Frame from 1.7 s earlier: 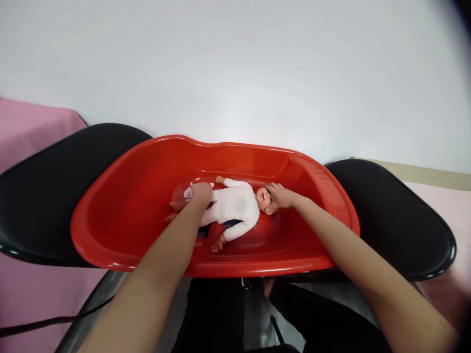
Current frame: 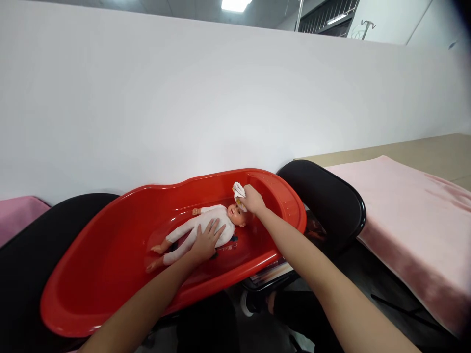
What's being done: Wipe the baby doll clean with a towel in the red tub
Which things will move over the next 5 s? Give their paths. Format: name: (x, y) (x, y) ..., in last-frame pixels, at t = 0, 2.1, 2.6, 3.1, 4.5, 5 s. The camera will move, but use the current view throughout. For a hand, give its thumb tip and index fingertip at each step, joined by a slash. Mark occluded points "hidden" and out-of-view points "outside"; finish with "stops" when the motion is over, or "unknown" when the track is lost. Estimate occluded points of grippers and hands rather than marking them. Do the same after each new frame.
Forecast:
baby doll with white body: (206, 227) (192, 220) (191, 220) (193, 219) (196, 219) (197, 218)
small white towel: (239, 194) hidden (226, 249) (219, 242) (231, 237) hidden
left hand: (212, 248)/(226, 227) (192, 215)/(196, 211) stops

